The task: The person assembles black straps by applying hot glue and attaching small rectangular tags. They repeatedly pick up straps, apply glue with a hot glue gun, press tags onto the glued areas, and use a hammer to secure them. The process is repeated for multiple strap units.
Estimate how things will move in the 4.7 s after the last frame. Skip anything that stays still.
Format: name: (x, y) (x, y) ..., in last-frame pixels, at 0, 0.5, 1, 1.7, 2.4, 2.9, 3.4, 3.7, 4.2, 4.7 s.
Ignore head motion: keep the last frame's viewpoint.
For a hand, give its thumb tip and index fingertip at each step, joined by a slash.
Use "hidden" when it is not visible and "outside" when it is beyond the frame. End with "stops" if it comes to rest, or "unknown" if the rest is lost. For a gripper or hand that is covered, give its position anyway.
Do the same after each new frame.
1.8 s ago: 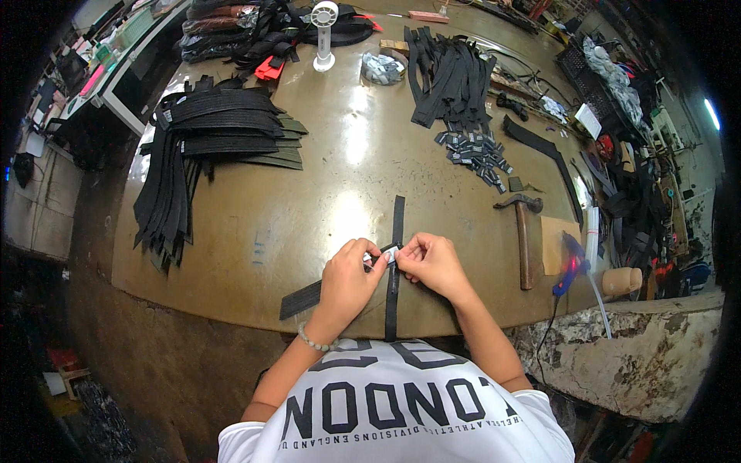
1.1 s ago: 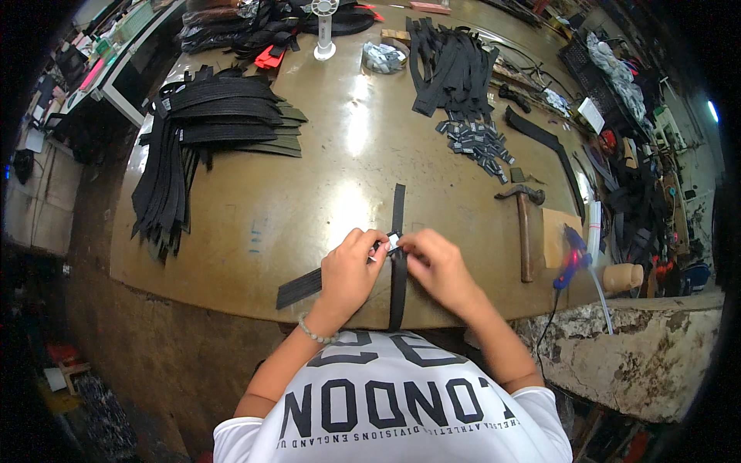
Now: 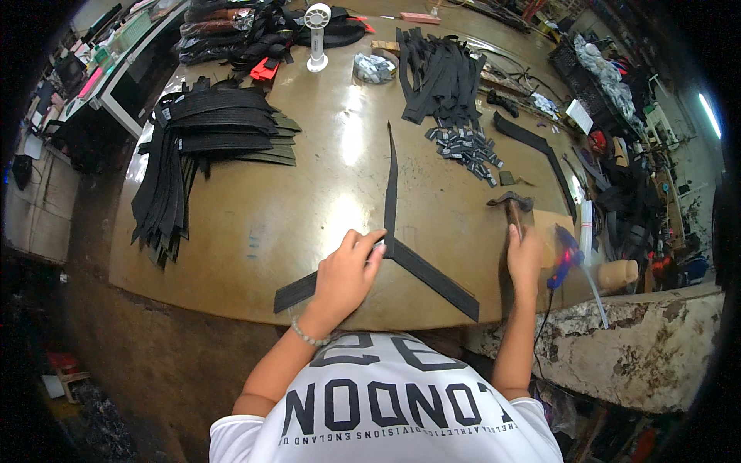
black Y-shaped strap assembly: (391, 247) (387, 241) (340, 110) hidden hidden hidden hidden hidden hidden hidden
wooden-handled hammer: (515, 227) (410, 268) (505, 238) stops
blue hot glue gun: (567, 256) (567, 256) (567, 256) (567, 256) (567, 256) (567, 256) (567, 256) (567, 256) (567, 256) (491, 234)
narrow black strap: hidden hidden hidden hidden (415, 100) (394, 175) (382, 226) (373, 213) stops
small bunch of white labels: hidden hidden hidden hidden (277, 268) (328, 258) (351, 320) (350, 331) hidden hidden
left hand: (380, 251)/(379, 236) (361, 260)/(359, 248) (288, 120)/(286, 113) (190, 188)/(196, 185) (287, 250)/(292, 252) (351, 243)/(358, 248) (371, 311)/(364, 306) (370, 321)/(368, 307) (371, 333)/(368, 321) (372, 330)/(369, 322)
right hand: (510, 226)/(520, 229) (410, 285)/(426, 284) (501, 249)/(516, 252) (502, 168)/(501, 166) (415, 77)/(418, 82) (387, 193)/(382, 195) (386, 163)/(384, 165) (370, 140)/(381, 136) (555, 269)/(558, 274) (489, 248)/(496, 243)

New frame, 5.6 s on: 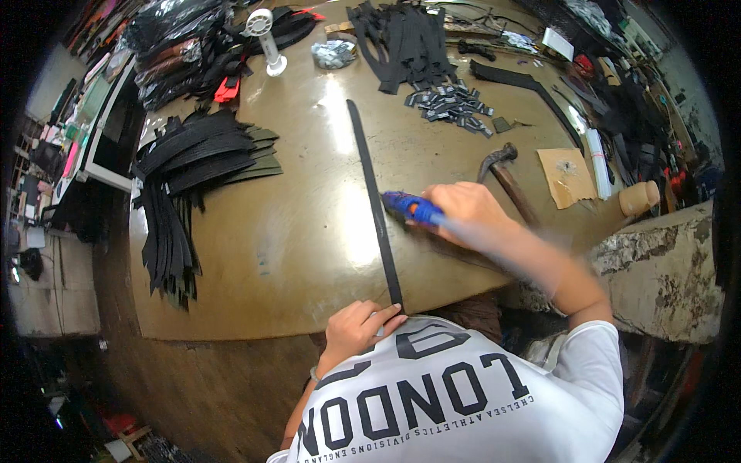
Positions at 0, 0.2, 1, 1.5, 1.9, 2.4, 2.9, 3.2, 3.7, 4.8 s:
blue hot glue gun: (415, 210) (547, 153) (565, 172) (577, 186) (577, 186) (577, 186) (577, 186) (583, 191) (448, 197) (590, 178)
wide V-shaped black strap: (528, 80) (528, 80) (530, 89) (516, 20) (374, 218) (380, 223) stops
left hand: (401, 318)/(395, 309) (397, 319)/(393, 310) (395, 324)/(392, 316) (401, 319)/(396, 312) (403, 317)/(397, 309) (403, 315)/(397, 310) (373, 253)/(373, 242) (366, 249)/(369, 233) (368, 244)/(363, 226) (366, 244)/(362, 226)
right hand: (420, 215)/(435, 195) (534, 166)/(541, 163) (532, 96)/(541, 88) (530, 32)/(525, 22) (379, 221)/(380, 208) (386, 230)/(387, 216) (396, 238)/(401, 209) (583, 194)/(596, 201) (441, 206)/(453, 185) (578, 176)/(582, 179)

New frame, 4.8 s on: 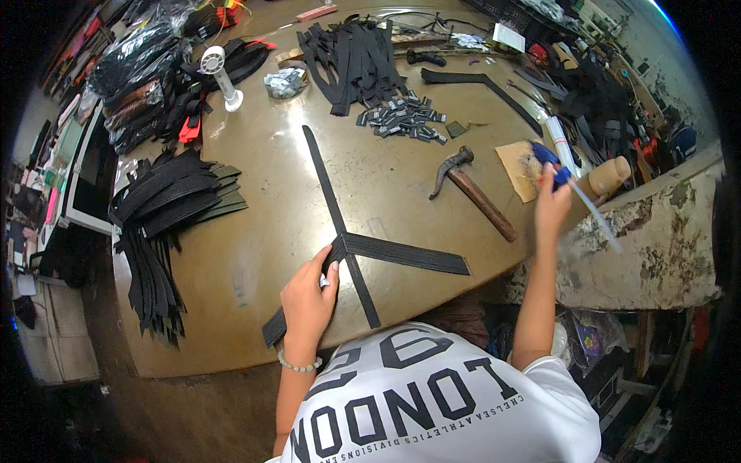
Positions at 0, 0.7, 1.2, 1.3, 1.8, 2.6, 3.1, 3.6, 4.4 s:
blue hot glue gun: (551, 167) (563, 190) stops
narrow black strap: (339, 227) (339, 227) (339, 227) (339, 227) (339, 227) (348, 240) (347, 226) (342, 211) (340, 206)
wide V-shaped black strap: (346, 243) (346, 243) (352, 254) stops
small dark rectangular tag: hidden (396, 130) (408, 165) (384, 219) (365, 261) (344, 258) hidden hidden hidden
small bunch of white labels: (324, 280) (322, 283) (327, 296) (321, 297) (326, 268) (326, 272) (334, 273) (341, 272) (330, 275)
left hand: (334, 266)/(329, 249) (334, 268)/(329, 253) (340, 278)/(335, 265) (338, 277)/(333, 268) (346, 259)/(334, 257) (347, 259)/(339, 251) (350, 264)/(346, 255) (360, 263)/(349, 246) (347, 265)/(345, 250)
right hand: (539, 166)/(545, 169) (395, 134)/(396, 127) (411, 171)/(412, 168) (391, 225)/(389, 218) (377, 266)/(377, 262) (384, 326)/(365, 307) (357, 245)/(359, 236) (358, 230)/(367, 224) (380, 277)/(351, 260)

